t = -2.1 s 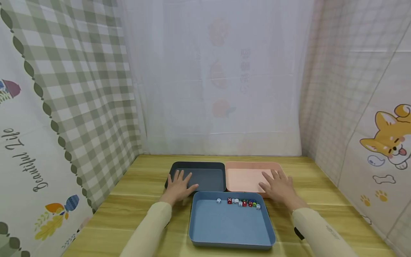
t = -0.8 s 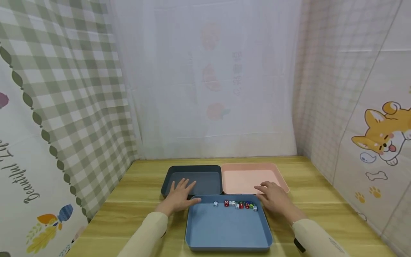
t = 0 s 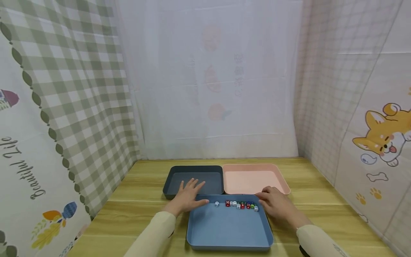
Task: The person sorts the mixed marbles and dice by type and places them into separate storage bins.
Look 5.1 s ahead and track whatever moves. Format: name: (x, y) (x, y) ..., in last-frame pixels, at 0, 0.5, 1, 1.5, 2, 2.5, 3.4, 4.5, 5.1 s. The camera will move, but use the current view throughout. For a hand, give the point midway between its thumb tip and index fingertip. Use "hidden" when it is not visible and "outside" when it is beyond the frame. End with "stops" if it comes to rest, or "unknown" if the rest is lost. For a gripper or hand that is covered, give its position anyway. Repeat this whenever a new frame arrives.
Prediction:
white die: (216, 204) (216, 204) (216, 204) (216, 204) (216, 204) (216, 205) (217, 205) (203, 185) (194, 179)
left hand: (210, 193) (214, 194) (215, 201) (219, 206) (220, 207) (220, 207) (221, 208) (208, 188) (198, 182)

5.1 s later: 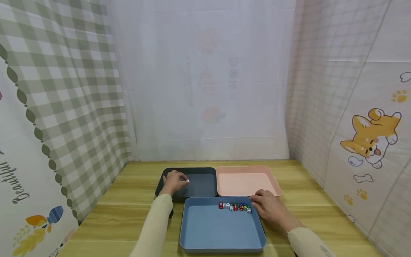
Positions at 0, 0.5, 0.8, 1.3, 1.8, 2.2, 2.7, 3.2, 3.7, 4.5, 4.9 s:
left hand: (191, 184) (191, 183) (191, 182) (189, 179) (198, 176) (204, 175) (213, 177) (221, 190) (223, 202) (225, 208) (226, 209)

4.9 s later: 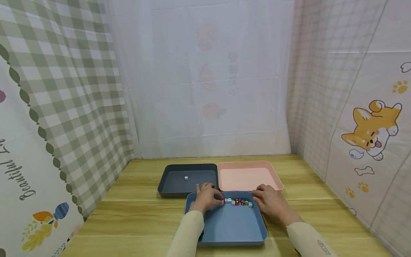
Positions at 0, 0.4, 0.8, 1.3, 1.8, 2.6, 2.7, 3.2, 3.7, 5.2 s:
red die: (222, 202) (222, 202) (222, 198) (219, 192) (214, 185) (205, 180) (203, 178) (196, 172) (190, 172) (187, 179)
left hand: (227, 204) (226, 204) (226, 201) (223, 195) (218, 189) (208, 182) (207, 181) (200, 175) (193, 175) (190, 182)

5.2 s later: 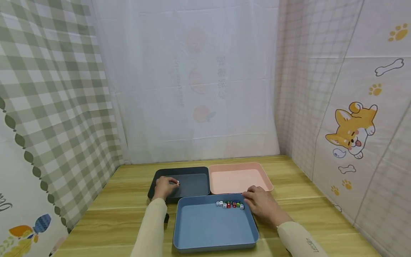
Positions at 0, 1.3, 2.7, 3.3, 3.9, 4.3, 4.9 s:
left hand: (181, 187) (186, 174) (208, 177) (215, 181) (219, 187) (221, 192) (221, 203)

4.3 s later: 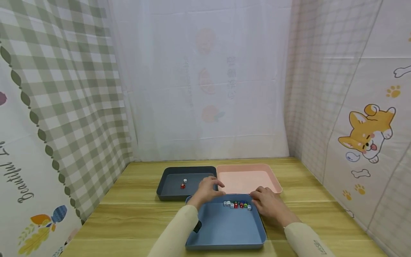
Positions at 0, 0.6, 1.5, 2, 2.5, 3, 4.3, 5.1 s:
white die: (225, 203) (225, 203) (225, 204) (224, 204) (225, 200) (221, 193) (204, 180) (192, 175)
left hand: (228, 192) (228, 202) (229, 207) (228, 208) (228, 203) (225, 197) (207, 182) (196, 177)

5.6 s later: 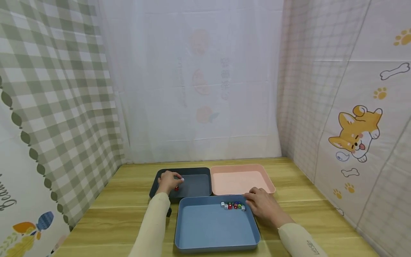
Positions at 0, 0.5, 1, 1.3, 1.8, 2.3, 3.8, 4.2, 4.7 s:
white die: (182, 179) (180, 183) (181, 187) stops
left hand: (185, 182) (187, 184) (189, 180) (191, 178) (198, 175) (204, 175) (225, 197) (227, 202) (227, 205)

